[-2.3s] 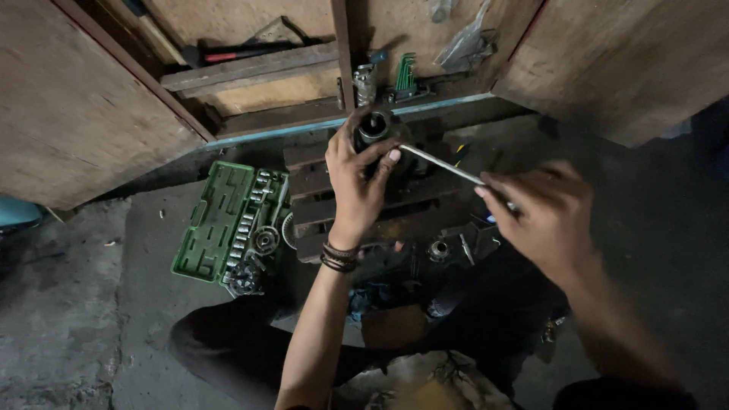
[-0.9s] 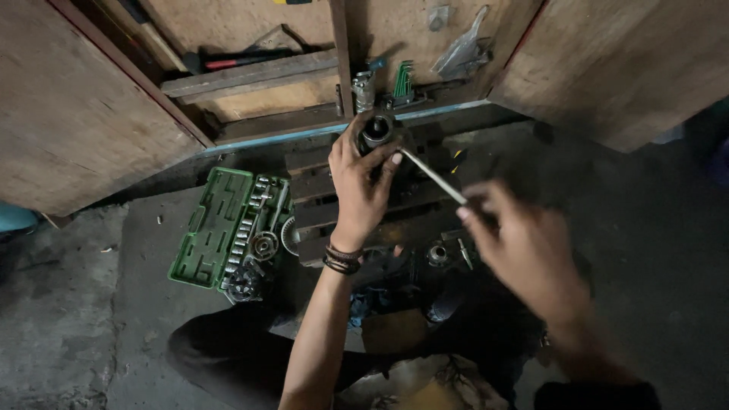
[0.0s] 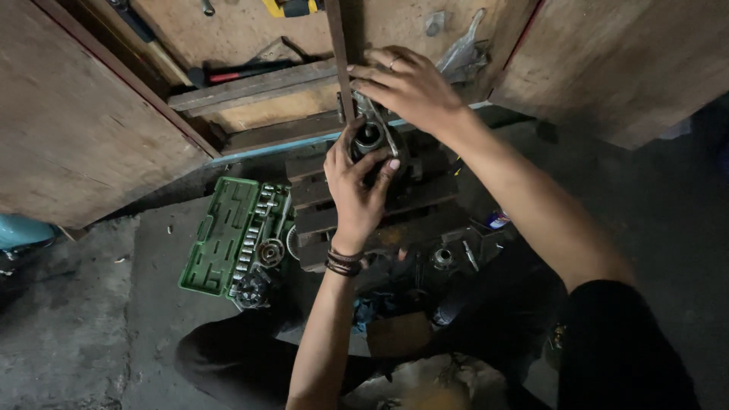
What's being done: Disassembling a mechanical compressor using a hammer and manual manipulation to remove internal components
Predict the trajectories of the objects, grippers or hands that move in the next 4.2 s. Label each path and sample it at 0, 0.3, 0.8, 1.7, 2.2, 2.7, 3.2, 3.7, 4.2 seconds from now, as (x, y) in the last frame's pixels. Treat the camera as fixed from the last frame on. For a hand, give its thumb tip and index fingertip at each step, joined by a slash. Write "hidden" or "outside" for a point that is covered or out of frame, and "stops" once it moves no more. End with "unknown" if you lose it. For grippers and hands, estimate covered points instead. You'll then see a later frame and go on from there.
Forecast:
long metal wrench with dark handle: (378, 117) (378, 118) (394, 114) (439, 196) (423, 208) (407, 211) (449, 141) (386, 118) (379, 117)
right hand: (375, 85)/(359, 80) (375, 81)/(358, 77) (405, 81)/(390, 73) (456, 217)/(465, 213) (436, 239)/(444, 234) (409, 265)/(404, 245) (486, 142)/(487, 122) (391, 68)/(368, 66) (376, 70)/(358, 68)

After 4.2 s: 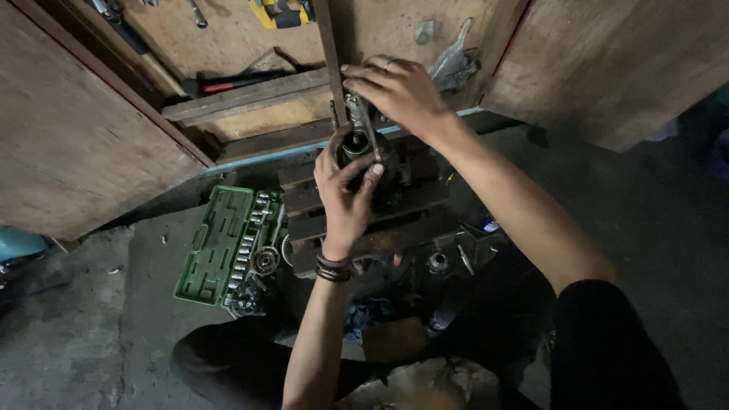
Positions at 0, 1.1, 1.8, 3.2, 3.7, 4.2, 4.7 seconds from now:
long metal wrench with dark handle: (368, 123) (439, 188) (414, 210) (373, 129) (375, 129) (395, 128) (442, 175)
right hand: (363, 78)/(346, 77) (461, 203)/(463, 199) (429, 258)/(423, 220) (366, 91)/(351, 90) (372, 92)/(352, 87) (416, 104)/(409, 88) (467, 189)/(468, 181)

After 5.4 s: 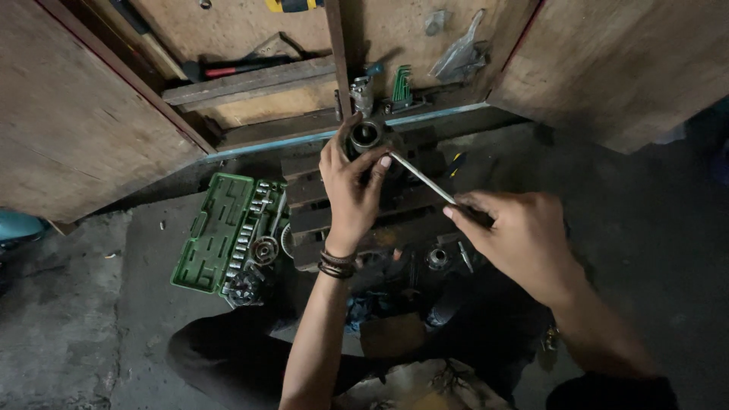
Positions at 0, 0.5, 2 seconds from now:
long metal wrench with dark handle: (437, 190) (422, 200) (396, 115)
right hand: (453, 209)/(454, 205) (434, 234)/(424, 198) (410, 78)/(394, 69)

